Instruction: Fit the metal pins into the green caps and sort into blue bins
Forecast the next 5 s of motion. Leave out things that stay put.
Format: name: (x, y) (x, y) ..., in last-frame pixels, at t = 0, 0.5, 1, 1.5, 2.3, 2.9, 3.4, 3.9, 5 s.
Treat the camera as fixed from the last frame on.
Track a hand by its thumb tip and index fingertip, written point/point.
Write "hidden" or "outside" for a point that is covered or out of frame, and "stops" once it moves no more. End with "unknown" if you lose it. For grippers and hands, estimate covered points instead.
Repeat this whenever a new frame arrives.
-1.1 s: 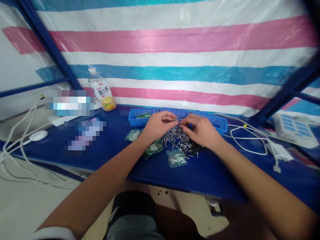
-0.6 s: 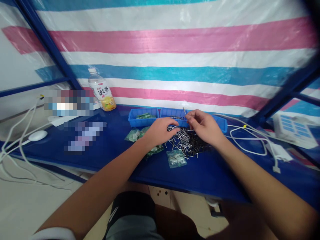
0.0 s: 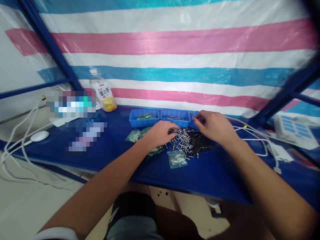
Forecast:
left hand: (177, 134)/(180, 130) (176, 133)/(179, 131) (178, 131)/(181, 130) (178, 127)/(182, 125) (179, 123)/(183, 118) (178, 125)/(180, 120) (180, 128)/(178, 124) (178, 129)/(179, 122) (182, 124)/(181, 120)
right hand: (195, 120)/(196, 120) (193, 135)/(189, 135) (195, 130)/(189, 130) (184, 124)/(184, 120) (186, 123)/(182, 121) (181, 125)/(179, 123) (181, 124)/(180, 122) (181, 126)/(181, 125) (181, 126)/(180, 129)

